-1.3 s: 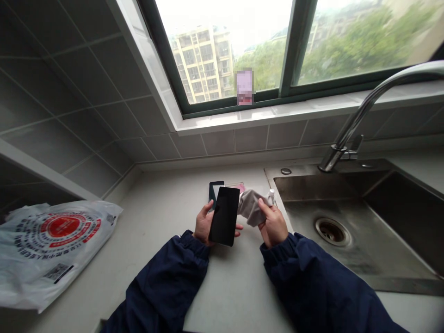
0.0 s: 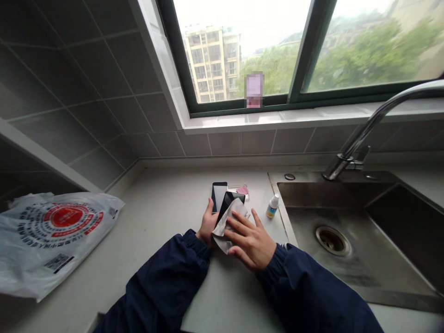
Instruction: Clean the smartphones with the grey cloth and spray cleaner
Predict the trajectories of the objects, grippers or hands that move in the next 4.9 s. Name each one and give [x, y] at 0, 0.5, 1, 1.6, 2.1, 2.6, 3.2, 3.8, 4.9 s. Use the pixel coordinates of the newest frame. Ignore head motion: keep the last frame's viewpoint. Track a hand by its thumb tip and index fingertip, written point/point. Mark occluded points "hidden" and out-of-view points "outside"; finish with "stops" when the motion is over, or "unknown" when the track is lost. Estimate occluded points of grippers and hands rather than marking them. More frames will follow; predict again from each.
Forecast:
large black smartphone: [228, 220] [232, 222] [235, 226] [234, 226] [234, 234] [234, 236] [233, 241] [233, 244] [232, 238]
grey cleaning cloth: [230, 225] [230, 229] [232, 231] [232, 227] [238, 217] [239, 214] [241, 210] [242, 220] [242, 211]
left hand: [214, 199]/[245, 208] [217, 199]/[246, 210] [221, 203]/[248, 216] [221, 201]/[246, 214] [223, 203]/[247, 210] [223, 203]/[246, 205] [225, 207]/[248, 211] [226, 210]/[254, 229] [225, 207]/[253, 224]
right hand: [227, 250]/[221, 232] [234, 239]/[224, 228] [231, 236]/[226, 228] [231, 236]/[225, 235] [236, 231]/[228, 214] [233, 231]/[231, 210] [235, 227]/[236, 205] [242, 219]/[239, 206] [249, 215]/[243, 200]

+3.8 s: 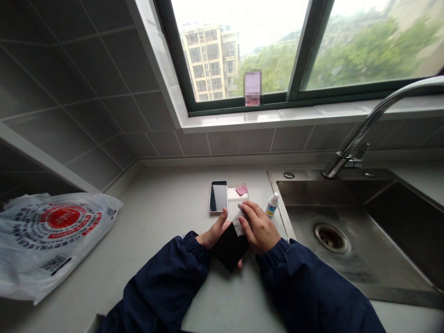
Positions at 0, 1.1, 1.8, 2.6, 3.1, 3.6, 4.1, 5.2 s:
large black smartphone: [233, 242] [232, 237] [230, 238] [231, 238] [229, 232] [230, 240] [231, 238] [229, 233]
grey cleaning cloth: [241, 218] [241, 210] [242, 210] [246, 213] [248, 210] [241, 212] [244, 213] [246, 211]
right hand: [241, 218]/[238, 204] [248, 213]/[243, 199] [250, 211]/[246, 203] [248, 208]/[249, 210] [251, 206]/[251, 207] [246, 211]/[243, 203] [247, 211]/[249, 206] [248, 210]/[251, 207]

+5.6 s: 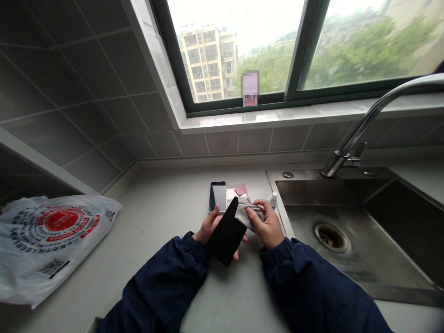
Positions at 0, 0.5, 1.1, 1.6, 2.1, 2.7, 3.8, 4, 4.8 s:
large black smartphone: [228, 232] [228, 232] [230, 240] [230, 240] [230, 240] [228, 238] [230, 245] [231, 246] [228, 230]
left hand: [219, 204]/[246, 223] [219, 204]/[246, 223] [224, 208]/[249, 235] [223, 207]/[249, 230] [224, 208]/[250, 231] [223, 207]/[248, 229] [227, 212]/[250, 237] [230, 215]/[251, 242] [221, 205]/[244, 225]
right hand: [248, 209]/[252, 206] [248, 209]/[252, 205] [245, 211]/[243, 203] [247, 210]/[245, 206] [246, 212]/[246, 206] [246, 211]/[245, 205] [242, 213]/[239, 210] [244, 210]/[238, 209] [249, 206]/[246, 199]

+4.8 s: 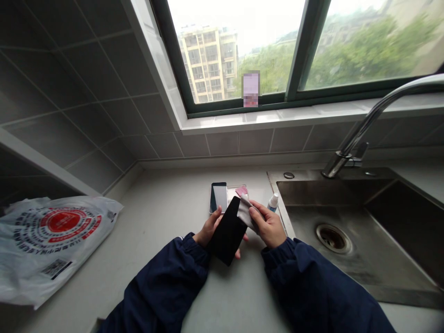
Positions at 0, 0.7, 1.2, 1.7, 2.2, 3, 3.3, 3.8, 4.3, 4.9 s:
large black smartphone: [229, 231] [228, 222] [221, 213] [235, 239] [231, 231] [233, 225] [229, 233] [232, 223] [230, 217] [234, 235]
grey cleaning cloth: [246, 210] [236, 211] [227, 229] [240, 219] [238, 212] [235, 218] [239, 214] [230, 226] [228, 226] [239, 209]
left hand: [222, 206]/[245, 226] [219, 202]/[241, 203] [211, 197]/[233, 198] [226, 209]/[246, 210] [223, 205]/[245, 208] [217, 202]/[244, 209] [216, 201]/[245, 209] [212, 201]/[245, 212] [208, 200]/[242, 213] [217, 206]/[242, 205]
right hand: [250, 207]/[247, 200] [243, 221]/[237, 203] [230, 247]/[221, 239] [237, 226]/[236, 203] [229, 240]/[224, 216] [234, 239]/[224, 227] [234, 242]/[227, 218] [223, 266]/[217, 231] [218, 270]/[211, 236] [231, 231]/[229, 209]

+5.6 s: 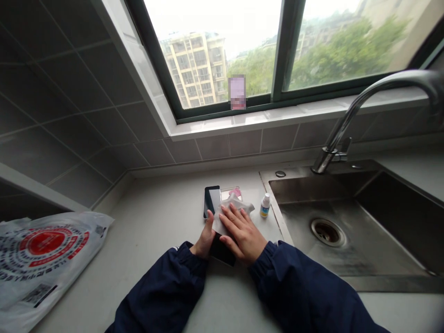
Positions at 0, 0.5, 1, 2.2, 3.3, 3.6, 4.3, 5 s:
large black smartphone: [226, 237] [227, 236] [227, 232] [229, 237] [226, 228] [225, 226] [216, 218] [220, 221]
grey cleaning cloth: [232, 213] [232, 215] [233, 217] [234, 214] [231, 217] [229, 218] [220, 225] [226, 227]
left hand: [210, 210]/[234, 207] [213, 211]/[236, 208] [214, 209]/[233, 208] [211, 212]/[233, 209] [210, 208]/[232, 204] [208, 207]/[233, 206] [193, 206]/[219, 202] [199, 209]/[232, 209]
right hand: [223, 236]/[219, 214] [223, 239]/[219, 217] [223, 241]/[219, 218] [225, 235]/[225, 210] [224, 242]/[221, 217] [223, 243]/[219, 220] [218, 261]/[209, 247] [220, 250]/[215, 238]

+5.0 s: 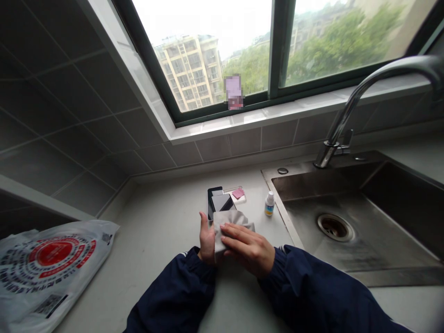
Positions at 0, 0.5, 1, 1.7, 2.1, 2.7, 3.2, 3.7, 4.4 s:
large black smartphone: [225, 222] [224, 221] [226, 223] [240, 241] [241, 244] [237, 241] [230, 227] [222, 220] [214, 215]
grey cleaning cloth: [231, 228] [226, 227] [226, 228] [241, 211] [237, 213] [238, 209] [236, 209] [230, 224] [225, 227]
left hand: [204, 211]/[236, 209] [201, 210]/[230, 204] [205, 211]/[232, 209] [221, 220]/[240, 214] [226, 224]/[242, 215] [222, 224]/[239, 211] [215, 211]/[232, 202] [207, 207]/[228, 200] [194, 208]/[217, 203]
right hand: [227, 252]/[221, 239] [229, 247]/[221, 237] [228, 251]/[219, 241] [234, 234]/[227, 217] [238, 225]/[231, 208] [246, 217]/[244, 197] [242, 223]/[237, 204] [237, 236]/[226, 223] [230, 251]/[219, 241]

